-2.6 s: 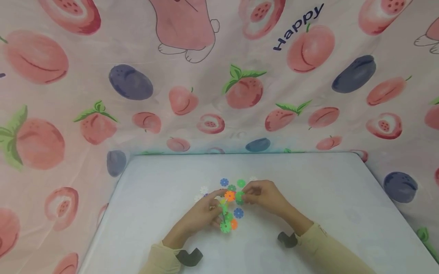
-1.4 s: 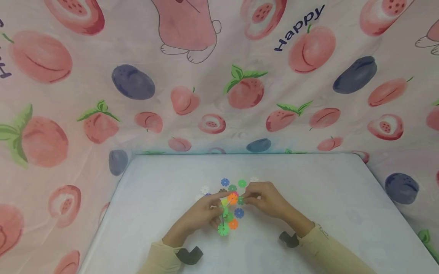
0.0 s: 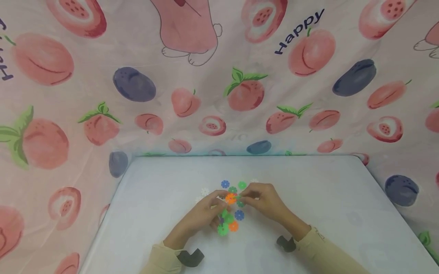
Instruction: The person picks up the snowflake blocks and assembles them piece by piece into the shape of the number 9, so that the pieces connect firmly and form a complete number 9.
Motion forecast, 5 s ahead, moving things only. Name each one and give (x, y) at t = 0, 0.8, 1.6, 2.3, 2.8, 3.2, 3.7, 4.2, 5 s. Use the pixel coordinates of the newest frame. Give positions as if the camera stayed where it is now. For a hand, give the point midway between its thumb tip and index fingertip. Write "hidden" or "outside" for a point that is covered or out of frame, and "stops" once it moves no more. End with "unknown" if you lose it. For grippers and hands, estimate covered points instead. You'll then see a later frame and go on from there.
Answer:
brown snowflake block: hidden (261, 193) (261, 193) (256, 198) (244, 195) (242, 196) (240, 198) stops
right hand: (240, 199) (256, 187) (260, 194) (257, 197) (248, 195) (245, 196) stops

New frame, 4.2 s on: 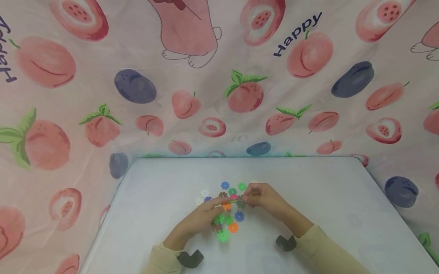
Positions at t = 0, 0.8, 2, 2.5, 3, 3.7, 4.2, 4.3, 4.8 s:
brown snowflake block: (239, 199) (238, 198) (229, 193) stops
pink snowflake block: (250, 193) (250, 193) (250, 193) (253, 195) (244, 193) (239, 194) stops
right hand: (244, 200) (243, 198) (251, 194) (253, 196) (244, 196) (240, 195) stops

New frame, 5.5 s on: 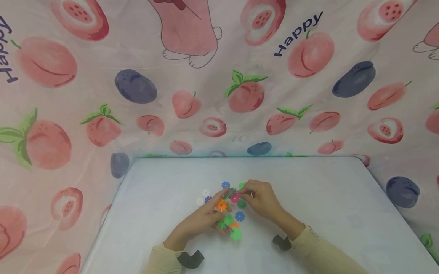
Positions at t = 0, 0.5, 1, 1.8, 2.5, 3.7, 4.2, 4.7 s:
pink snowflake block: (238, 194) (238, 193) (232, 189) stops
right hand: (240, 195) (239, 196) (244, 190) (247, 185) (245, 186) (245, 188) stops

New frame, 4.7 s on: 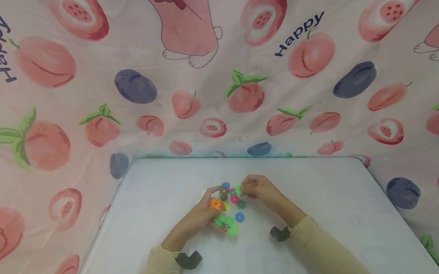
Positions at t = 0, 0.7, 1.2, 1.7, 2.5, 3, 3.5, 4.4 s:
pink snowflake block: (231, 190) (231, 191) (232, 191) (232, 192) (231, 191) (227, 189) (225, 188) (221, 185)
light green snowflake block: (239, 190) (238, 190) (239, 191) (240, 191) (239, 191) (235, 189) (232, 187) (228, 182)
left hand: (224, 199) (223, 200) (224, 200) (225, 202) (225, 193) (220, 191) stops
right hand: (241, 188) (242, 190) (243, 191) (243, 191) (241, 190) (248, 183) (255, 181) (255, 190)

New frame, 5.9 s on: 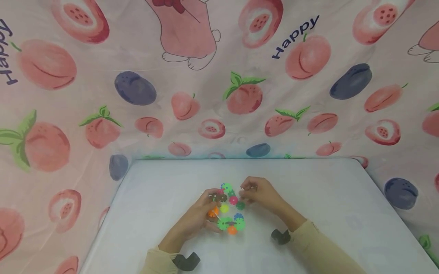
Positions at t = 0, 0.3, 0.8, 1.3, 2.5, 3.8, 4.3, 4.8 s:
white snowflake block: (241, 190) (239, 191) (237, 192) (237, 191) (235, 191) (235, 190) (234, 190) (230, 190)

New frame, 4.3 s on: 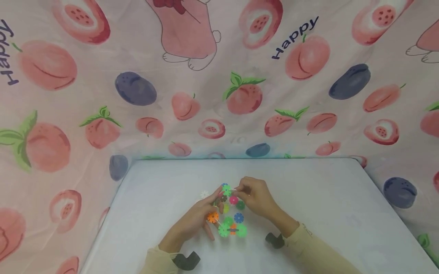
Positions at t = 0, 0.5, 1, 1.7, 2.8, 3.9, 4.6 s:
brown snowflake block: (217, 202) (210, 198) (207, 198) (207, 196) (209, 198) stops
pink snowflake block: (220, 194) (215, 191) (211, 191) (213, 190) (215, 191) hidden hidden
light green snowflake block: (227, 190) (221, 187) (216, 185) (219, 186) stops
white snowflake block: (235, 190) (230, 190) (225, 187) (227, 187) stops
dark green snowflake block: (240, 205) (240, 205) (240, 205) (241, 204) (237, 189) stops
left hand: (222, 198) (215, 194) (211, 193) (213, 195) (215, 195) stops
right hand: (236, 195) (237, 193) (241, 205) (241, 202) (240, 188) stops

